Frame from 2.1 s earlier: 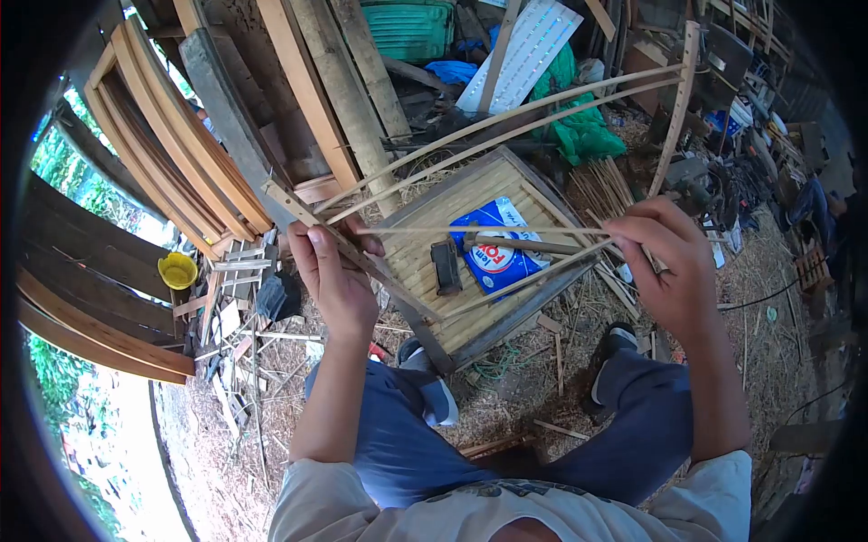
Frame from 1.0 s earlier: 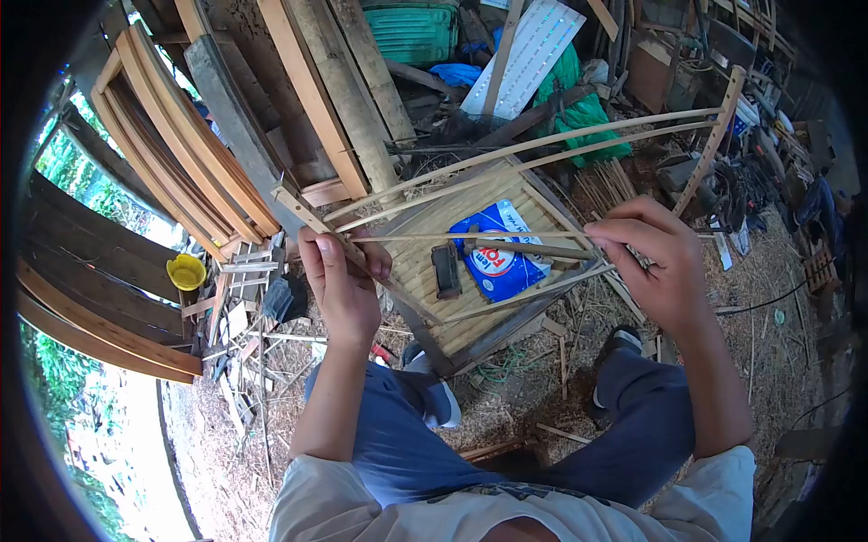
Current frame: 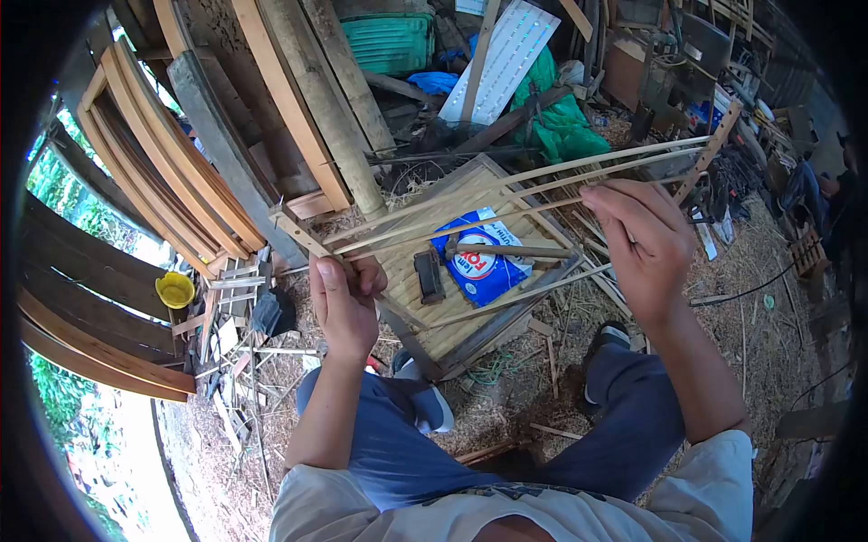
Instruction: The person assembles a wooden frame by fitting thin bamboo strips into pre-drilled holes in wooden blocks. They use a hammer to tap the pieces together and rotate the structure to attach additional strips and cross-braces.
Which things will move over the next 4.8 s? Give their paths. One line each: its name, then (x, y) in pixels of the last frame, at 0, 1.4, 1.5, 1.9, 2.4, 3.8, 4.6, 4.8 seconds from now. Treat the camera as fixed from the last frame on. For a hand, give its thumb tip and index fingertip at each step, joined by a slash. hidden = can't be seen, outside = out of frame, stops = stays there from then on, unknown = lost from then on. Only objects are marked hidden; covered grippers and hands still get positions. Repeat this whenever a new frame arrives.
wooden frame of drilled blocks and bamboo strips: (505, 198) (520, 145) (524, 149) (547, 165) (560, 181) (558, 192) (543, 190) (524, 189)
thin bamboo strip: (513, 215) (529, 169) (534, 173) (538, 191) (550, 198) (552, 210) (539, 202) (531, 199)
left hand: (322, 262)/(343, 233) (331, 253)/(340, 258) (331, 254)/(340, 260) (328, 256)/(338, 259) (336, 259)/(342, 263) (337, 265)/(345, 268) (365, 250)/(372, 254) (368, 251)/(375, 254)
right hand: (603, 205)/(595, 190) (673, 163)/(681, 138) (666, 162)/(675, 133) (689, 164)/(678, 137) (703, 171)/(689, 162) (718, 183)/(702, 173) (685, 178)/(680, 168) (683, 178)/(697, 169)

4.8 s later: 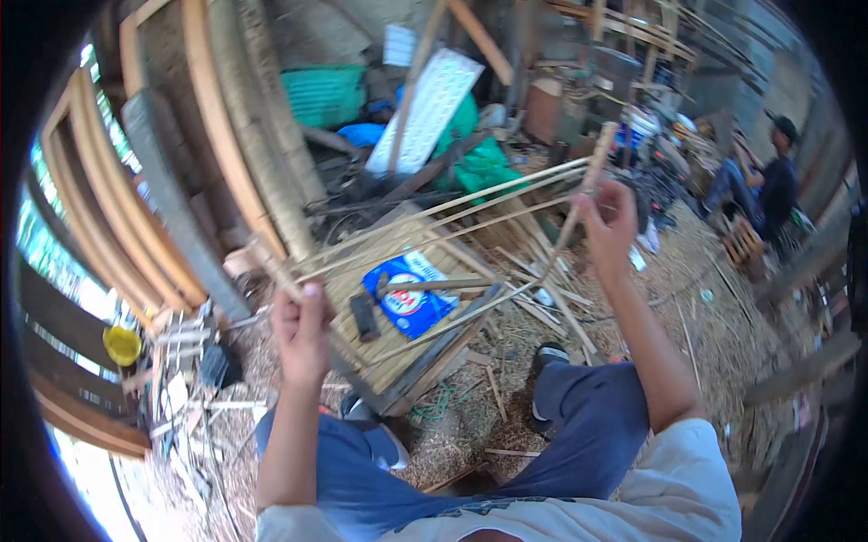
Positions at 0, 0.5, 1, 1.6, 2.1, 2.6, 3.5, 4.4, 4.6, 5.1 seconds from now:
wooden frame of drilled blocks and bamboo strips: (437, 224) (414, 234) (433, 238) (473, 222) stops
thin bamboo strip: (448, 234) (438, 247) (458, 248) (480, 299) (472, 293) (465, 290) (470, 291) (469, 291) (470, 290) (461, 251)
left hand: (310, 285)/(316, 289) (320, 282)/(326, 275) (316, 294)/(321, 284) (299, 283)/(322, 291) (301, 286)/(324, 293) (302, 287)/(322, 295) (302, 285)/(324, 294) (303, 286)/(323, 294) (303, 286)/(324, 294) (305, 287)/(320, 287)
right hand: (583, 196)/(596, 187) (519, 243)/(512, 225) (547, 234)/(540, 228) (556, 262)/(537, 251) (552, 254)/(537, 242) (553, 253)/(536, 241) (551, 249)/(540, 240) (553, 247)/(541, 240) (553, 247)/(542, 239) (546, 232)/(537, 222)

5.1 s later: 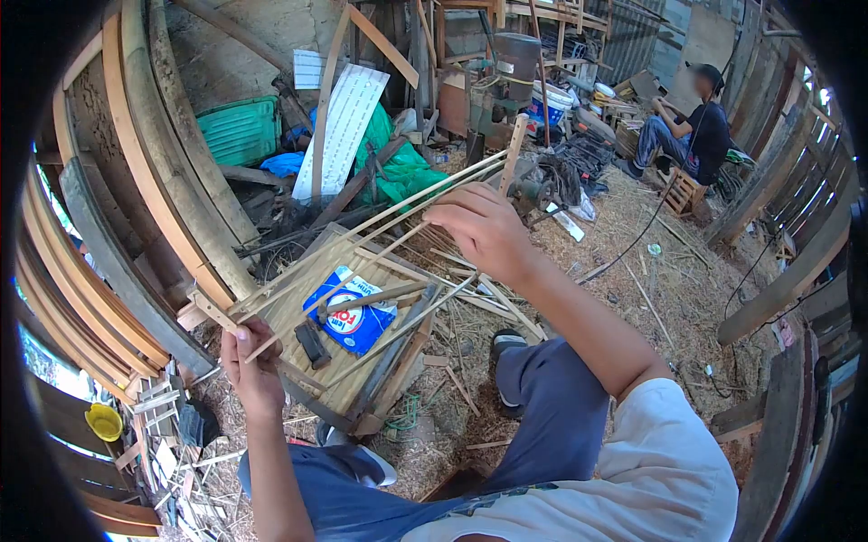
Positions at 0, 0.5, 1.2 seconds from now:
wooden frame of drilled blocks and bamboo strips: (376, 233) (359, 242) (332, 260)
thin bamboo strip: (369, 263) (363, 264) (358, 279)
left hand: (237, 327)/(251, 324) (228, 360)/(261, 324) (272, 369)/(281, 333)
right hand: (449, 226)/(436, 218) (449, 216)/(434, 207) (442, 208)/(433, 198)

